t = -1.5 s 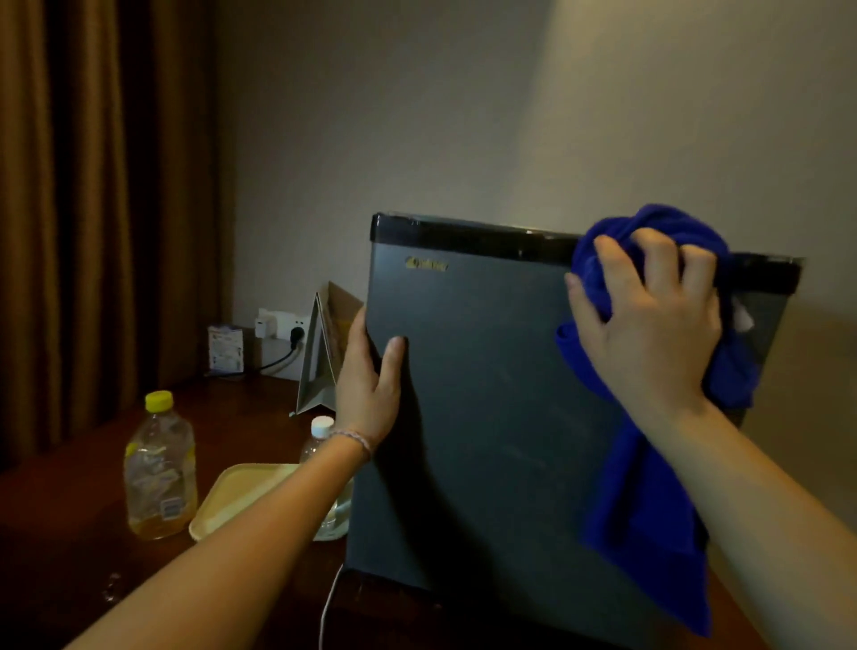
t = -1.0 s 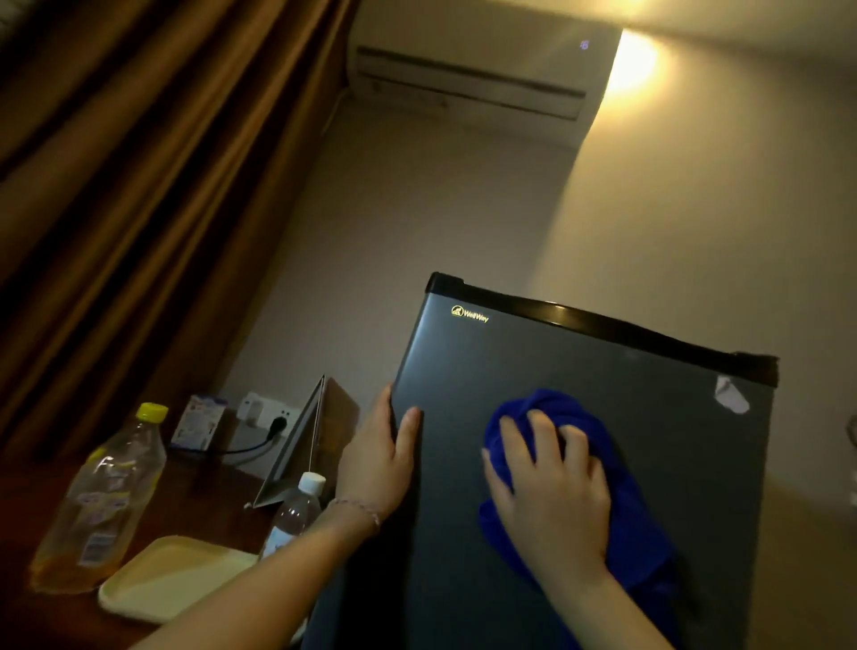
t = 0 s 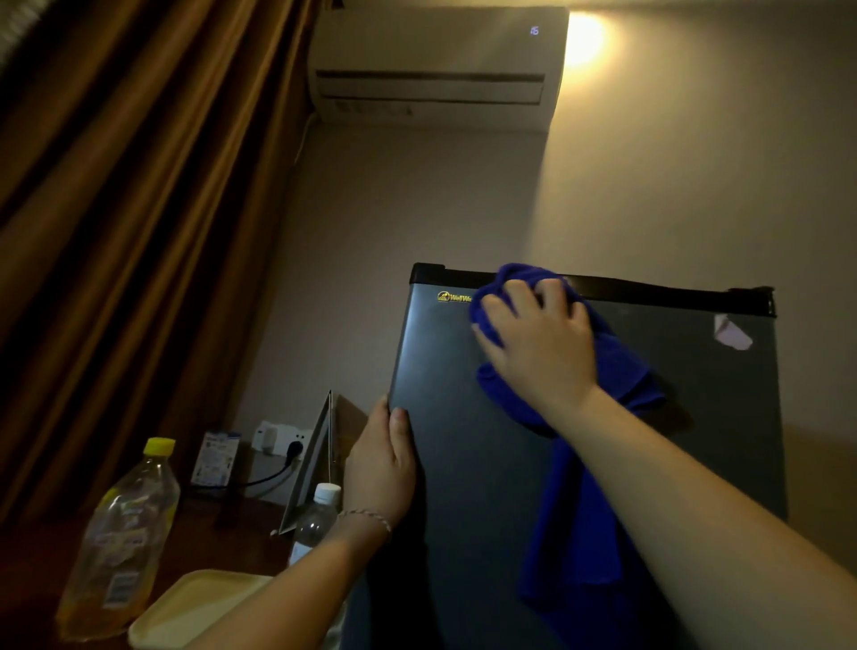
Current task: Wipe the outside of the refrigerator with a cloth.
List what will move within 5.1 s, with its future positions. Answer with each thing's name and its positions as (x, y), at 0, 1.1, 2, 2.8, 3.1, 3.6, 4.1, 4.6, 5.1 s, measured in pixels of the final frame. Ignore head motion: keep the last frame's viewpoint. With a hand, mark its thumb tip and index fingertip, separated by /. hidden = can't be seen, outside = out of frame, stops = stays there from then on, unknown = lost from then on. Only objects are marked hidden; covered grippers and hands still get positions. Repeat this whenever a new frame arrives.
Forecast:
blue cleaning cloth: (576, 409) (630, 429) (745, 488) (712, 598) (594, 577) (625, 575) (701, 550) (511, 506) (513, 433)
left hand: (401, 409)/(414, 413) (396, 421)/(413, 427) (396, 419)/(408, 423) (387, 463)/(394, 453) (383, 483)/(393, 470) (384, 486)/(393, 464) (380, 485)/(395, 471) (379, 497)/(390, 475) (377, 498)/(390, 476)
right hand: (483, 330)/(501, 307) (531, 336)/(547, 305) (641, 363)/(660, 322) (595, 491)/(617, 455) (475, 516)/(483, 472) (512, 503)/(515, 449) (602, 432)/(626, 407) (421, 472)/(410, 418) (415, 396)/(422, 355)

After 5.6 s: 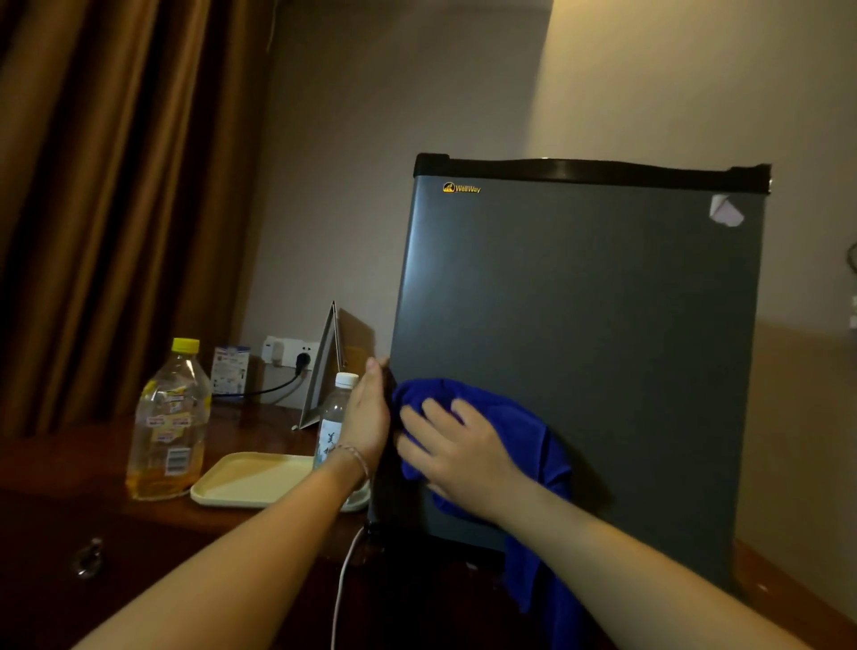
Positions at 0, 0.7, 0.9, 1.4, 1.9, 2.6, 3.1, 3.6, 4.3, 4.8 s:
blue cleaning cloth: (509, 449) (618, 503) (714, 473) (739, 518) (697, 582) (485, 523) (546, 402) (549, 413) (613, 394) (562, 484)
left hand: (377, 351)/(405, 357) (383, 401)/(395, 384) (387, 404)/(398, 386) (387, 405)/(399, 385) (388, 404)/(401, 386) (387, 403)/(405, 391) (378, 422)/(394, 405) (378, 423)/(396, 409) (376, 424)/(391, 409) (377, 423)/(396, 414)
right hand: (420, 458)/(407, 437) (529, 478)/(494, 438) (585, 400)/(588, 362) (634, 435)/(650, 408) (567, 537)/(573, 493) (383, 508)/(383, 510) (467, 386)/(433, 339) (424, 374)/(448, 344) (492, 336)/(503, 317) (450, 468)/(458, 424)

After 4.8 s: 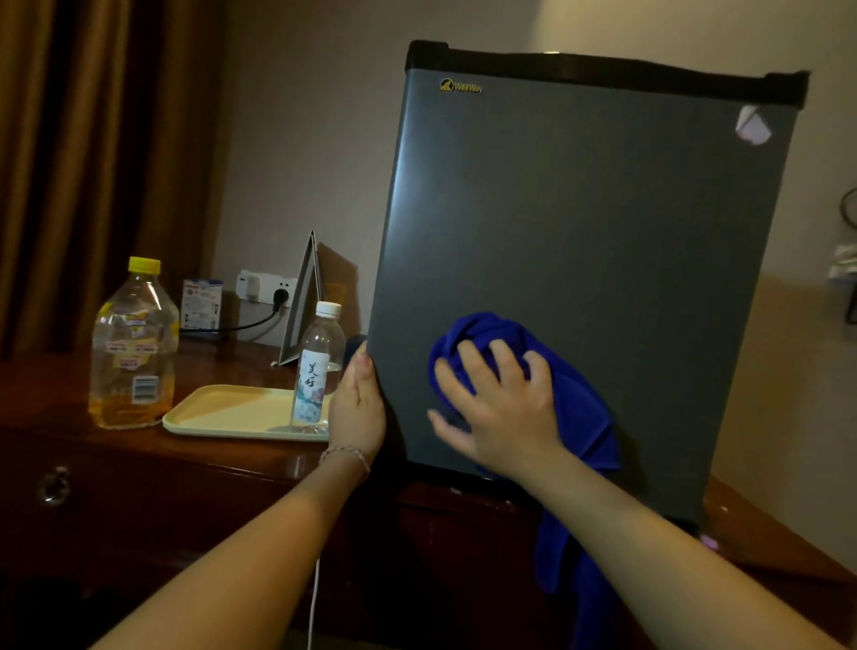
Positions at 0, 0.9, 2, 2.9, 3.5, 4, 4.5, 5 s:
blue cleaning cloth: (549, 415) (597, 380) (667, 510) (580, 157) (483, 96) (516, 100) (468, 136) (441, 156)
left hand: (363, 352)/(383, 344) (362, 352)/(377, 341) (362, 353)/(378, 342) (391, 8)/(403, 30) (439, 17)/(433, 49) (532, 53)/(488, 97) (459, 95)/(446, 98) (404, 112)/(409, 106)
right hand: (439, 397)/(449, 353) (484, 312)/(506, 276) (549, 463)/(558, 429) (486, 63)/(489, 37) (460, 35)/(467, 56) (510, 103)/(510, 124) (472, 83)/(470, 115) (465, 127)/(465, 134)

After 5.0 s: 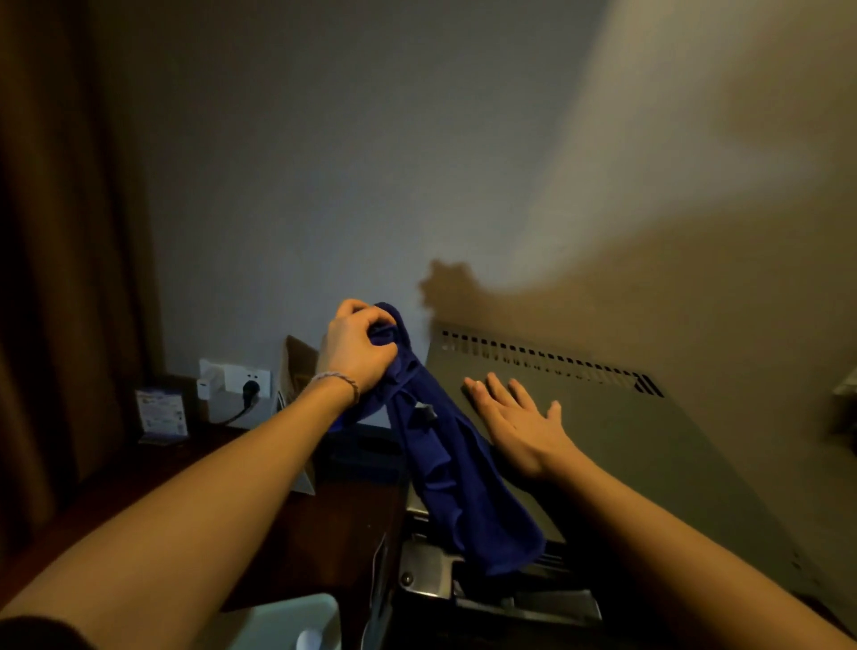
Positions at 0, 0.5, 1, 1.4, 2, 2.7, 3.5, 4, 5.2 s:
blue cleaning cloth: (435, 442) (433, 441) (435, 429) (426, 388) (435, 360) (407, 421) (416, 374) (402, 391) (389, 386)
left hand: (387, 344)/(395, 327) (441, 373)/(440, 352) (461, 425)/(424, 378) (446, 370)/(427, 358) (437, 348)/(429, 347) (422, 407)/(409, 404) (426, 365)/(420, 379) (412, 391)/(408, 394) (415, 373)/(409, 390)
right hand: (469, 408)/(469, 375) (469, 410)/(468, 376) (452, 423)/(461, 367) (459, 362)/(454, 352) (421, 385)/(447, 347) (424, 388)/(449, 346) (440, 373)/(450, 346) (418, 399)/(436, 358) (422, 357)/(431, 335)

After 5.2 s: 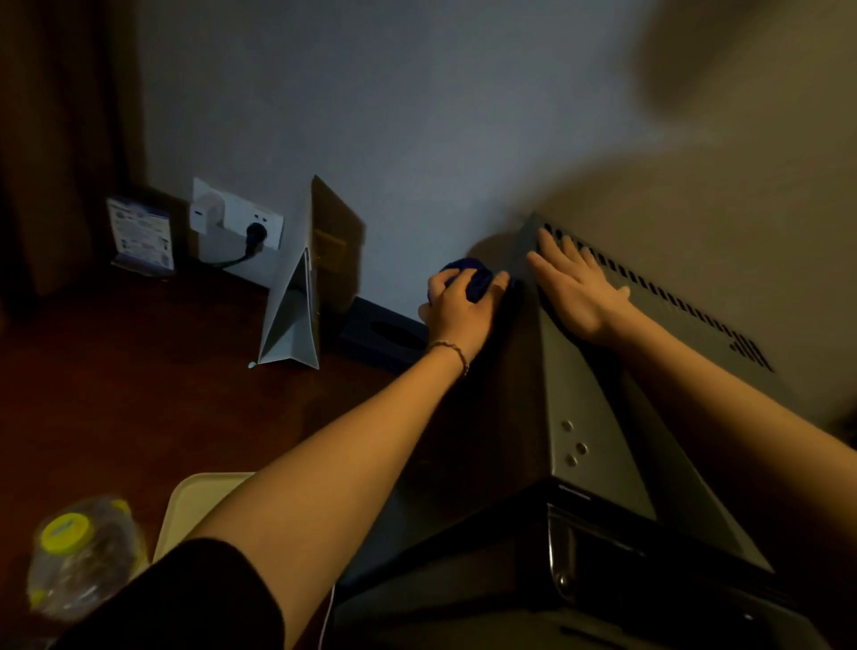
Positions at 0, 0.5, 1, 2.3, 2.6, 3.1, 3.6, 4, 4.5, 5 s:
blue cleaning cloth: (469, 281) (515, 258) (505, 252) (497, 392) (500, 468) (498, 408) (482, 285) (446, 329) (433, 452) (490, 376)
left hand: (508, 273)/(494, 293) (541, 249)/(521, 249) (523, 253)/(507, 253) (531, 396)/(506, 376) (526, 463)/(518, 444) (526, 392)/(511, 377) (501, 283)/(484, 292) (461, 336)/(451, 342) (461, 471)/(446, 443) (516, 379)/(510, 364)
right hand: (531, 255)/(540, 227) (563, 238)/(556, 231) (550, 241)/(552, 230) (532, 271)/(542, 254) (536, 324)/(544, 283) (557, 324)/(546, 287) (549, 327)/(545, 281) (530, 335)/(544, 278) stops

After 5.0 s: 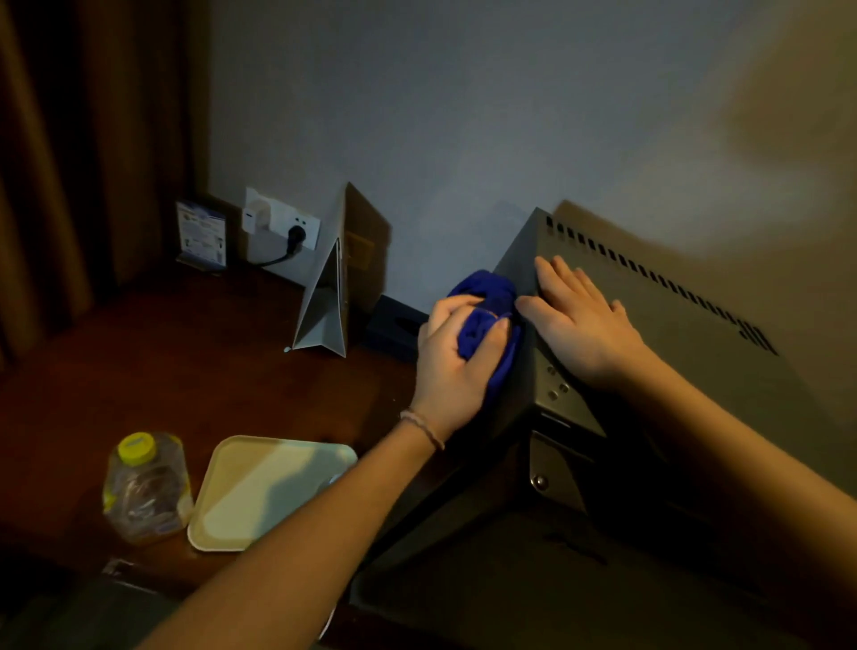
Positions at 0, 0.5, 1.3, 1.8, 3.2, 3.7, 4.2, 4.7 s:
blue cleaning cloth: (482, 322) (475, 283) (415, 406) (444, 410) (404, 473) (457, 354) (449, 328) (416, 397)
left hand: (503, 321)/(501, 313) (488, 284)/(479, 291) (433, 414)/(434, 414) (461, 415)/(459, 404) (421, 474)/(420, 471) (470, 349)/(473, 353) (459, 322)/(454, 330) (425, 390)/(423, 395)
right hand: (519, 293)/(534, 253) (522, 293)/(532, 248) (522, 294)/(534, 252) (511, 304)/(535, 256) (502, 331)/(483, 275) (497, 319)/(483, 266) (493, 320)/(482, 261) (488, 330)/(480, 266)

